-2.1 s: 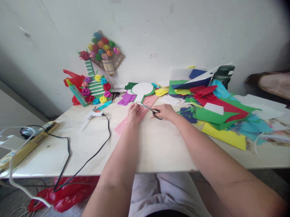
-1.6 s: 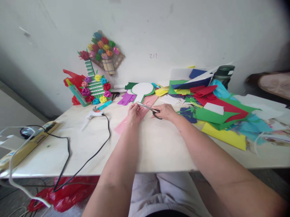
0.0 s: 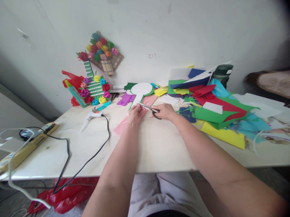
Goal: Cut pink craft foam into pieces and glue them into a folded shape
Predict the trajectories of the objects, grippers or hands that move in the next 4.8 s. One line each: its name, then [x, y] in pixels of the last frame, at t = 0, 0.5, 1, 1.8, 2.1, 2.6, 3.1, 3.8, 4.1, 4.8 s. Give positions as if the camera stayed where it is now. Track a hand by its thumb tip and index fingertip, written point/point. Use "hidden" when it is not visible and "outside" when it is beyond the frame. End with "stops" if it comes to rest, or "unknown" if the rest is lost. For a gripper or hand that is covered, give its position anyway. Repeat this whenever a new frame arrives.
small folded white strip: [139, 104] [139, 104] [140, 104] [146, 108] [147, 107] [147, 107] [142, 106] stops
right hand: [151, 115]/[151, 109] [152, 114]/[151, 108] [152, 114]/[150, 108] [149, 112]/[150, 107] [150, 111]/[151, 105] [151, 109]/[151, 107] [151, 112]/[154, 115] [151, 114]/[155, 117] stops

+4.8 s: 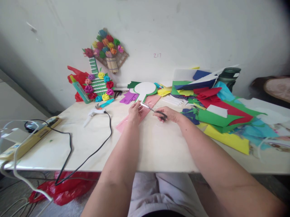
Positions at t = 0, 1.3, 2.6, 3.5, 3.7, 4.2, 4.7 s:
left hand: [140, 100]/[141, 102] [139, 100]/[140, 102] [139, 101]/[141, 102] [139, 100]/[141, 101] [140, 100]/[141, 101] [140, 100]/[139, 101] [145, 104]/[144, 105]
right hand: [154, 114]/[158, 118] [153, 114]/[156, 118] [152, 117]/[152, 116] [152, 117]/[152, 116] [152, 118]/[153, 116] [151, 116]/[153, 116] [153, 115]/[153, 109]

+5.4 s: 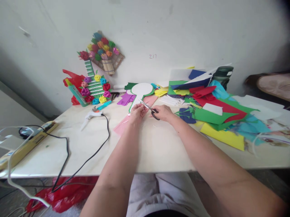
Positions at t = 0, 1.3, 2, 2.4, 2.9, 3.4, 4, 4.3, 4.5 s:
black-handled scissors: [150, 108] [151, 109] [150, 109] [150, 108] [155, 104] stops
right hand: [150, 115]/[151, 111] [151, 113]/[151, 109] [151, 113]/[150, 108] [150, 113]/[150, 110] [150, 109]/[151, 107] [150, 108]/[151, 104] [150, 111]/[150, 106] stops

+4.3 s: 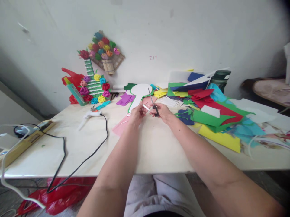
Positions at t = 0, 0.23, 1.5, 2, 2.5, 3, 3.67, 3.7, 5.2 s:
black-handled scissors: [153, 104] [153, 105] [151, 104] [153, 104] [152, 104] [152, 105] [149, 110] stops
small folded white strip: [146, 108] [147, 108] [146, 105] [147, 105] [147, 106] [146, 106] [140, 104] stops
left hand: [143, 102]/[144, 108] [145, 104]/[144, 108] [148, 106]/[149, 108] [148, 106]/[148, 107] [146, 106]/[147, 107] [145, 106]/[145, 107] [140, 104]/[139, 104] stops
right hand: [150, 111]/[150, 106] [149, 111]/[150, 106] [148, 111]/[148, 106] [150, 110]/[150, 105] [150, 112]/[150, 106] [149, 111]/[148, 107] [147, 113]/[150, 116] stops

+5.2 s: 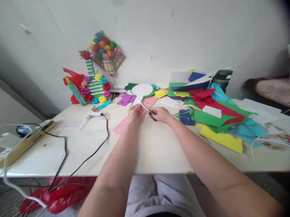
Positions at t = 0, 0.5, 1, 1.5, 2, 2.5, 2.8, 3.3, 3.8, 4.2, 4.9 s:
right hand: [148, 116]/[150, 115] [149, 116]/[150, 114] [148, 116]/[149, 114] [149, 115]/[149, 114] [148, 115]/[150, 115] [148, 116]/[149, 114] [147, 116]/[148, 112] [147, 116]/[148, 112] [148, 115]/[148, 110] [147, 115]/[147, 108] [149, 114]/[148, 108]

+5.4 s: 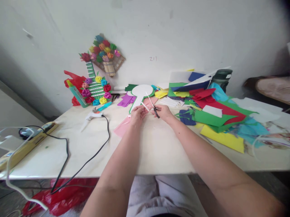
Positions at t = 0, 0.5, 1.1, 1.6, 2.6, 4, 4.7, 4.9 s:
black-handled scissors: [153, 106] [154, 105] [154, 106] [155, 105] [156, 104] [152, 106] [149, 111] [149, 111]

